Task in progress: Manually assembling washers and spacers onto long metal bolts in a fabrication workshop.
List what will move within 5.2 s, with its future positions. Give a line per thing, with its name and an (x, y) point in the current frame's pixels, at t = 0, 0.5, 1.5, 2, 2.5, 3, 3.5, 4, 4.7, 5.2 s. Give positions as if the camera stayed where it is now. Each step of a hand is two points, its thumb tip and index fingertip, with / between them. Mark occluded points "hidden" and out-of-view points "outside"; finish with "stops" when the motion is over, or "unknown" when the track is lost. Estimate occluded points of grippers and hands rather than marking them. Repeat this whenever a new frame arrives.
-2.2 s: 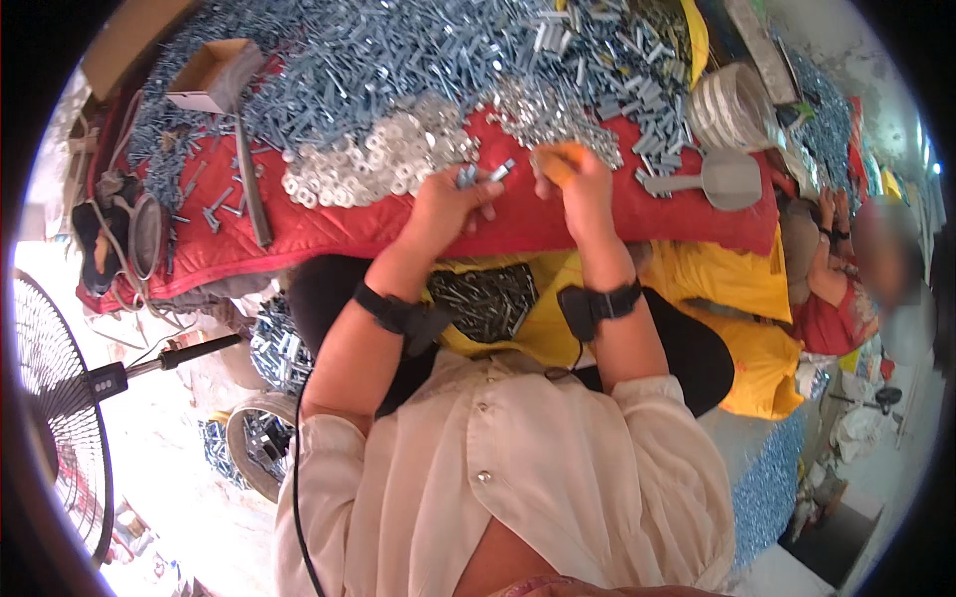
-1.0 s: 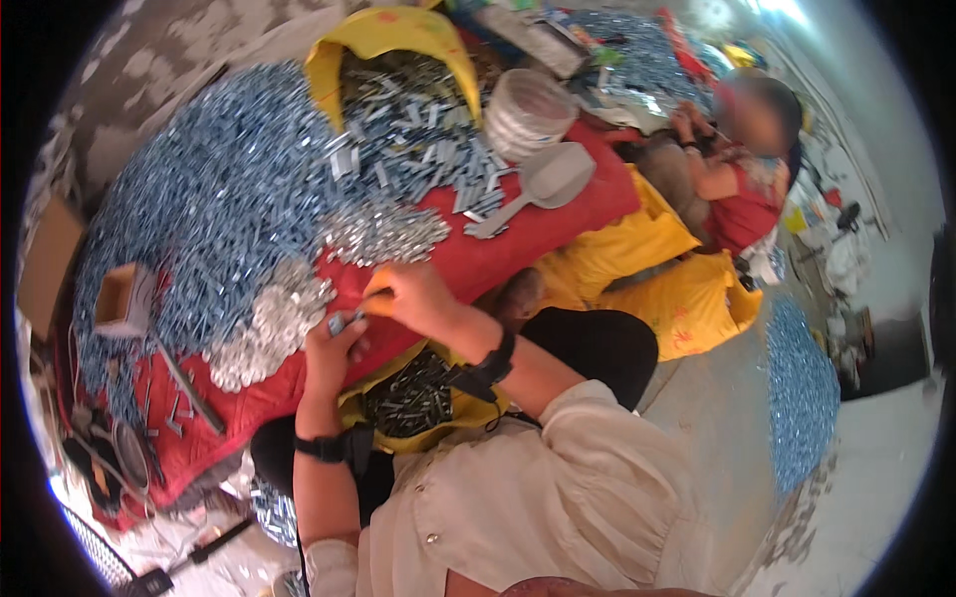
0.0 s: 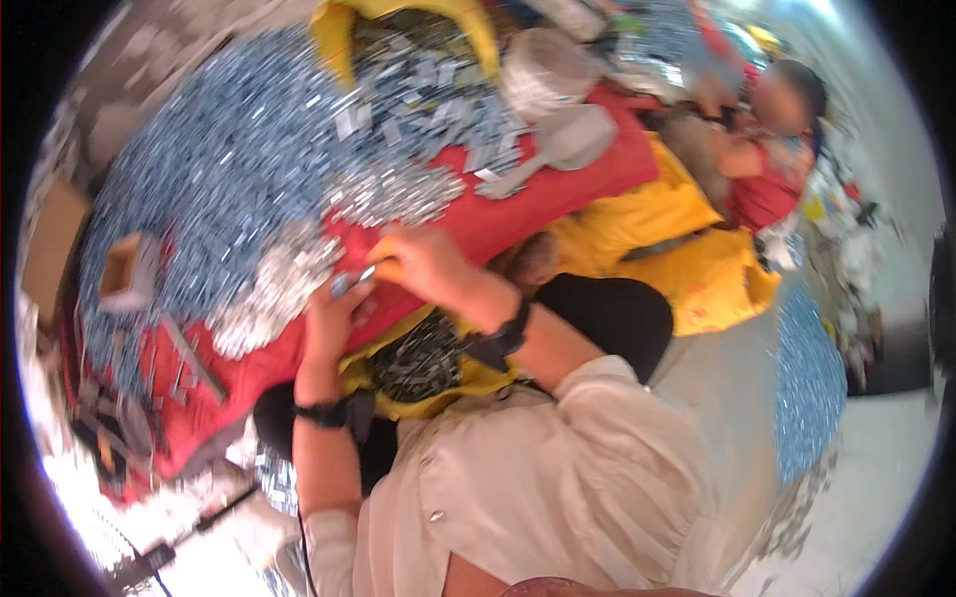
small bunch of steel bolts: (341, 284) (346, 283) (343, 283) (351, 284) (325, 280) (314, 278) (329, 277) stops
long steel bolt: hidden hidden hidden (361, 275) (354, 262) (344, 252) (367, 266) (355, 256) (365, 268) (361, 256)
metal spacer sleeve: hidden hidden hidden hidden hidden (432, 149) (380, 253) (357, 251) (366, 266) (362, 256)
left hand: (365, 283)/(368, 281) (373, 283)/(374, 282) (368, 283)/(375, 279) (380, 288)/(378, 292) (353, 277)/(356, 280) (341, 268)/(345, 270) (355, 267)/(361, 267) (348, 264)/(353, 266) unknown
right hand: (377, 272)/(380, 261) (382, 265)/(389, 251) (385, 230)/(392, 224) (369, 271)/(368, 261) (377, 258)/(367, 242) (448, 160)/(444, 138) (385, 252)/(380, 234) (373, 223)/(382, 212) (376, 264)/(373, 253) (398, 215)/(367, 235)

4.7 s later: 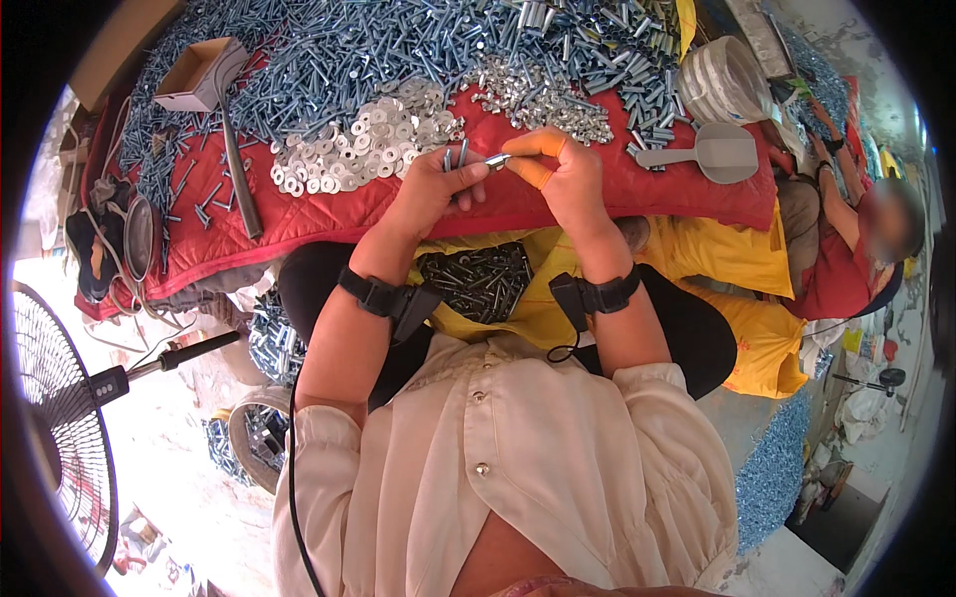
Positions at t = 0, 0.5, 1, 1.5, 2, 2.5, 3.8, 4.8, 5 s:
small bunch of steel bolts: (445, 149) (448, 150) (451, 169) (447, 171) (426, 150) (442, 157) stops
long steel bolt: hidden hidden (474, 168) (466, 176) (470, 133) (491, 154) (483, 150) (498, 162) (498, 154)
metal spacer sleeve: hidden hidden hidden hidden hidden (517, 154) (484, 148) (497, 162) (498, 154)
flat round washer: (497, 162) (497, 162) (496, 164) (480, 172) (468, 142) hidden hidden hidden hidden
right hand: (508, 163)/(511, 150) (566, 128)/(511, 130) (493, 166)/(497, 157) (481, 186)/(484, 166) (625, 115)/(629, 111) (534, 160)/(529, 141) (545, 123)/(541, 117) (522, 153)/(521, 147) (587, 132)/(513, 139)

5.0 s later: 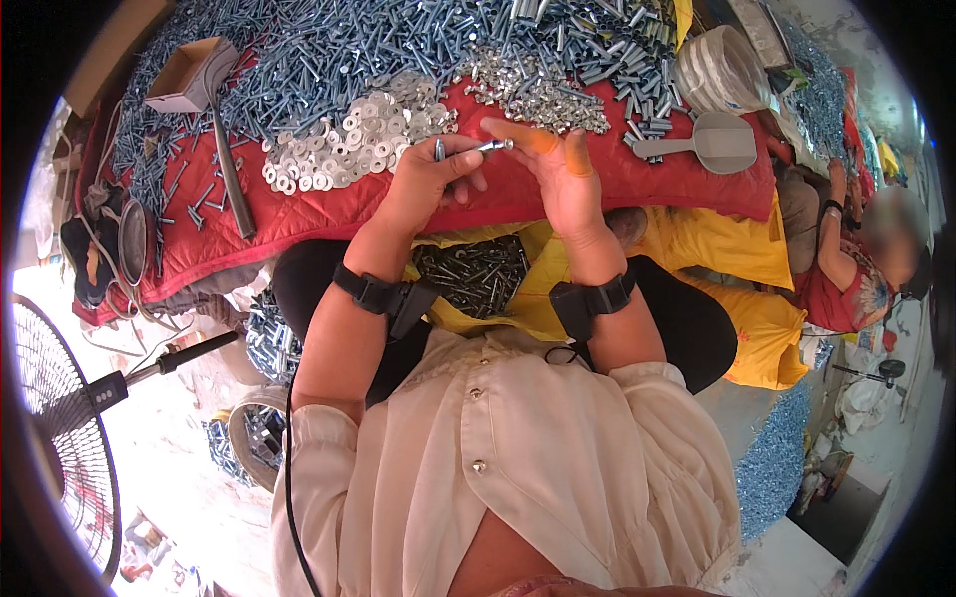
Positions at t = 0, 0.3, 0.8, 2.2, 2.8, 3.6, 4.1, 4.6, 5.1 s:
small bunch of steel bolts: (439, 151) (429, 148) (460, 177) (418, 137) (420, 144) (447, 149) (477, 161) (445, 145) (457, 152)
long steel bolt: hidden hidden hidden (454, 124) (460, 139) (489, 151) (503, 174) (485, 142) (498, 156)
metal spacer sleeve: hidden hidden hidden hidden hidden (513, 141) (506, 174) (485, 142) (498, 156)
left hand: (476, 153)/(480, 153) (466, 149)/(477, 150) (487, 203)/(495, 195) (448, 137)/(453, 133) (457, 153)/(461, 148) (471, 155)/(474, 159) (496, 175)/(500, 177) (470, 150)/(474, 157) (480, 160)/(481, 167)
right hand: (582, 123)/(506, 131) (582, 130)/(498, 124) (482, 169)/(480, 155) (508, 110)/(504, 102) (530, 110)/(534, 101) (527, 149)/(516, 134) (514, 174)/(506, 154) (528, 143)/(535, 129) (513, 155)/(509, 137)

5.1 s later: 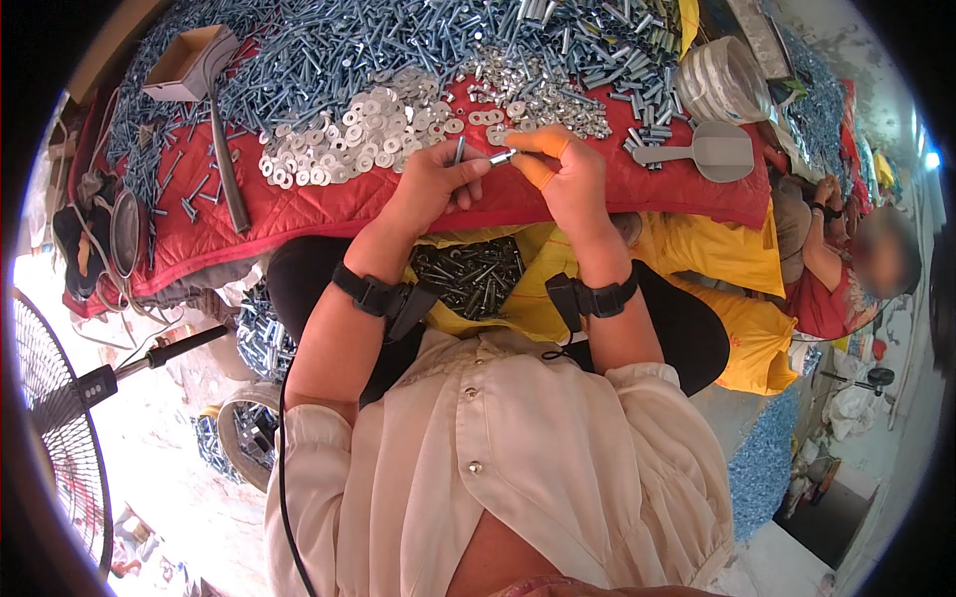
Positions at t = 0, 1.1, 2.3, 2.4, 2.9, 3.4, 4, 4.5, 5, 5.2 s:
small bunch of steel bolts: (459, 151) (481, 192) (463, 130) (470, 130) (488, 160) (496, 168) (465, 132) (485, 149) (489, 139) (475, 134)
long steel bolt: (500, 157) (509, 263) hidden hidden hidden hidden hidden hidden hidden hidden
metal spacer sleeve: (500, 157) (509, 263) hidden hidden hidden hidden hidden hidden hidden hidden
metal spacer sleeve: hidden hidden hidden hidden (500, 158) (505, 164) (466, 130) (487, 147) (489, 139) (477, 133)
left hand: (481, 161)/(482, 167) (497, 208)/(496, 224) (457, 147)/(466, 142) (462, 144)/(469, 143) (476, 167)/(480, 166) (498, 183)/(504, 168) (459, 139)/(461, 138) (475, 155)/(478, 153) (473, 149)/(480, 148) (465, 140)/(473, 137)
right hand: (516, 157)/(513, 139) (527, 147)/(527, 134) (623, 92)/(617, 89) (628, 102)/(629, 101) (518, 160)/(511, 147) (520, 158)/(514, 138) (507, 117)/(510, 109) (503, 151)/(503, 135) (566, 127)/(512, 125) (600, 125)/(515, 107)

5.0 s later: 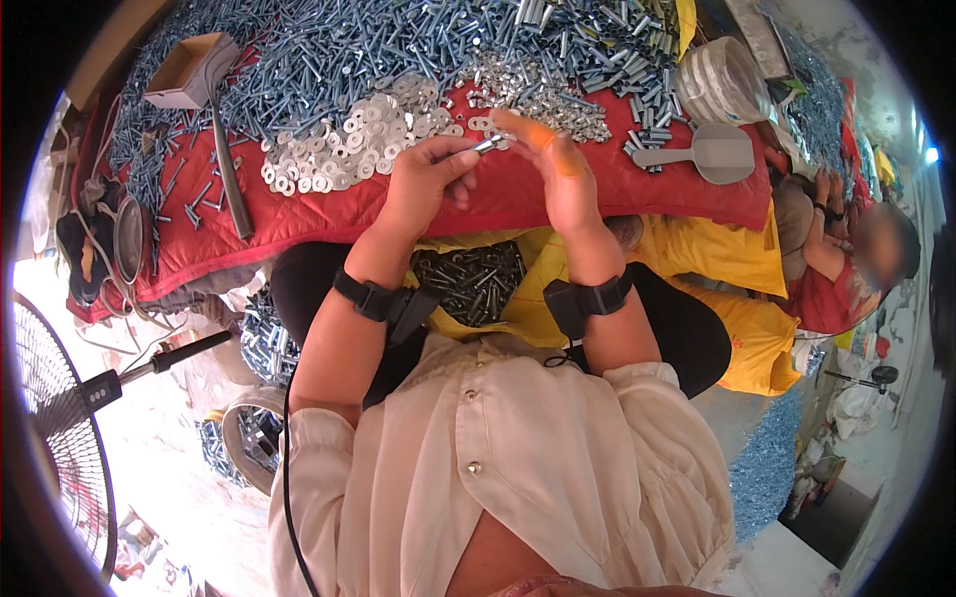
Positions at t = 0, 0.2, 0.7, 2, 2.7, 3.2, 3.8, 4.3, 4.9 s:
handful of steel bolts: hidden hidden hidden hidden hidden (262, 132) (424, 103) (459, 109) (459, 102)
left hand: (472, 155)/(478, 154) (463, 146)/(471, 143) (461, 158)/(475, 156) (302, 112)/(257, 111) (272, 133)/(245, 145) (260, 109)/(265, 124) (424, 90)/(432, 97) (474, 130)/(473, 133) (439, 63)/(475, 105)
right hand: (562, 131)/(509, 130) (596, 129)/(512, 112) (606, 151)/(515, 148) (481, 63)/(449, 89) (456, 72)/(434, 92) (458, 75)/(440, 95) (471, 76)/(460, 75) (472, 103)/(460, 82) (496, 75)/(497, 56)

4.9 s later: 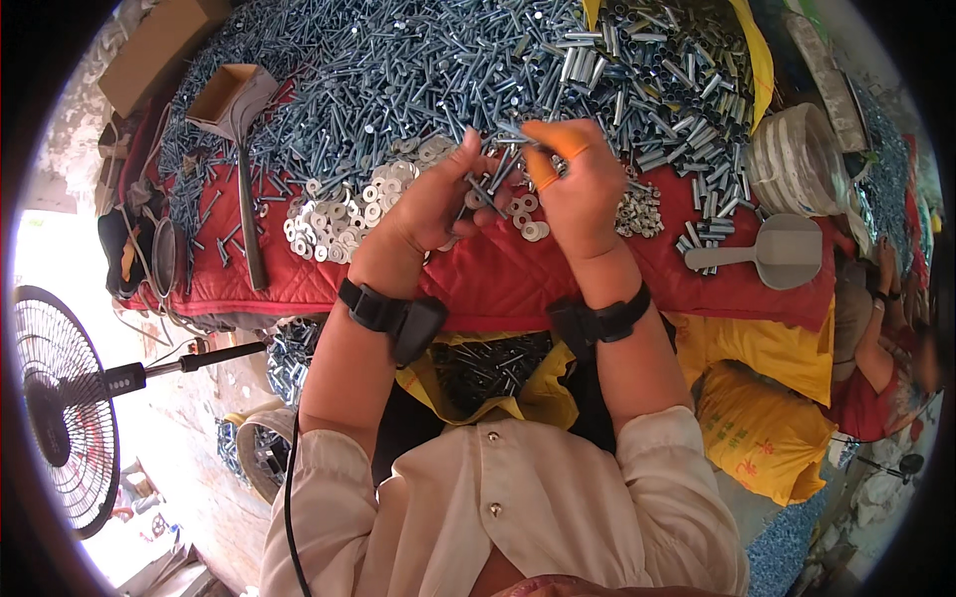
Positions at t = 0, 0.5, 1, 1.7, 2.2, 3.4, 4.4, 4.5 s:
handful of steel bolts: (490, 179) (478, 171) (475, 169) (501, 183) (453, 169) (451, 160) (439, 182) (445, 183)
left hand: (470, 129)/(511, 180) (465, 140)/(485, 160) (470, 146)/(485, 154) (517, 179)/(522, 199) (416, 122)/(449, 135) (473, 153)/(474, 148) (471, 175)/(470, 178) (479, 177)/(478, 181)
right hand: (536, 148)/(536, 126) (513, 173)/(521, 149) (515, 177)/(518, 160) (525, 165)/(521, 147) (475, 188)/(493, 170) (540, 150)/(533, 119) (533, 175)/(531, 170) (545, 153)/(546, 141)

